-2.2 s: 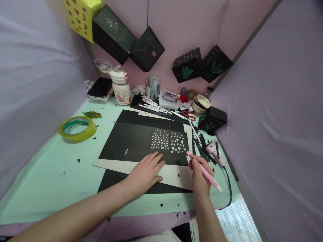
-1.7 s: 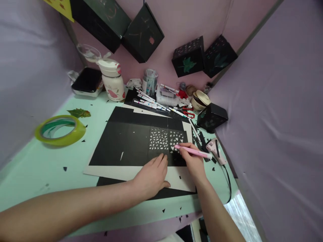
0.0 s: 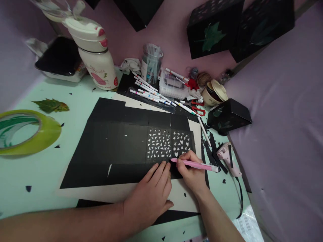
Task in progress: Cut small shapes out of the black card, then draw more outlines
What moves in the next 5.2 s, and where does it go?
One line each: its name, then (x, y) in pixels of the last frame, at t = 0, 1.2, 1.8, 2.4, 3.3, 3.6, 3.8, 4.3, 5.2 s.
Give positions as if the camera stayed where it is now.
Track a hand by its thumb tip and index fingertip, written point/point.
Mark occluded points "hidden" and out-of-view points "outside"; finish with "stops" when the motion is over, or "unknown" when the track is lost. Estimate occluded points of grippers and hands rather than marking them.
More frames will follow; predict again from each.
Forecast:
pink pen-style craft knife: (194, 165) (194, 165) (198, 163) (194, 172) (187, 180) (187, 183) stops
right hand: (178, 159)/(181, 164) (178, 159)/(180, 165) (183, 156)/(186, 165) (178, 160)/(179, 164) (174, 165)/(173, 168) (175, 165)/(174, 171) stops

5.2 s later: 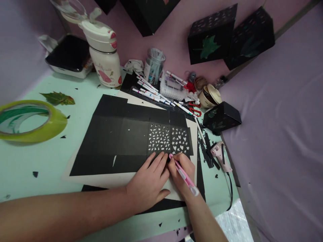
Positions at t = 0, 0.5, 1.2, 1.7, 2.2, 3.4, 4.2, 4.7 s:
pink pen-style craft knife: (184, 174) (194, 155) (191, 157) (191, 158) (193, 157) (192, 158) (194, 157) (196, 163)
right hand: (172, 159)/(171, 164) (180, 151)/(179, 152) (177, 153)/(180, 158) (177, 153)/(180, 158) (178, 152)/(184, 158) (177, 153)/(180, 158) (181, 151)/(184, 158) (182, 153)/(181, 156)

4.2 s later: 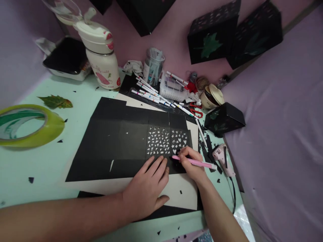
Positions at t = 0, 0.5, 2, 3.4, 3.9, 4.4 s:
pink pen-style craft knife: (194, 162) (196, 168) (183, 177) (185, 177) stops
right hand: (181, 156)/(184, 163) (181, 158)/(181, 161) (172, 161)/(172, 167) stops

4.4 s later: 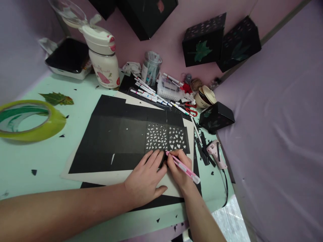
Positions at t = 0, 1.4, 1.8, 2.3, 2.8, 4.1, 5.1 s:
pink pen-style craft knife: (183, 167) (174, 162) (188, 161) (199, 162) (201, 164) (178, 148) (177, 149)
white backing board: (171, 185) (171, 185) (171, 185) (171, 185) (171, 185) (166, 175) (165, 177)
left hand: (167, 187)/(167, 164) (168, 187)/(166, 163) (168, 187)/(166, 163) (168, 187)/(169, 164) (162, 194)/(160, 163) (158, 180)/(158, 154) (158, 176)/(159, 154)
right hand: (170, 156)/(169, 159) (169, 152)/(167, 147) (182, 147)/(184, 144) (196, 149)/(199, 142) (196, 150)/(194, 142) (164, 144)/(168, 147) (163, 144)/(166, 147)

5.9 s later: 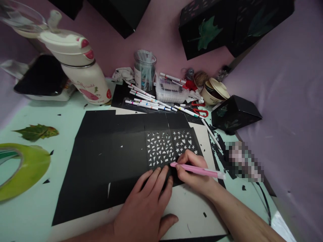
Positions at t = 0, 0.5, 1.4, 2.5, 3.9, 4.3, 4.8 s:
pink pen-style craft knife: (197, 170) (198, 168) (197, 169) (197, 169) (196, 176) (195, 175) (194, 184)
right hand: (177, 166)/(184, 168) (178, 164)/(186, 168) (176, 167)/(182, 169) (177, 166)/(182, 169) (175, 167)/(177, 171) (174, 166)/(176, 171) (173, 171)/(174, 176)

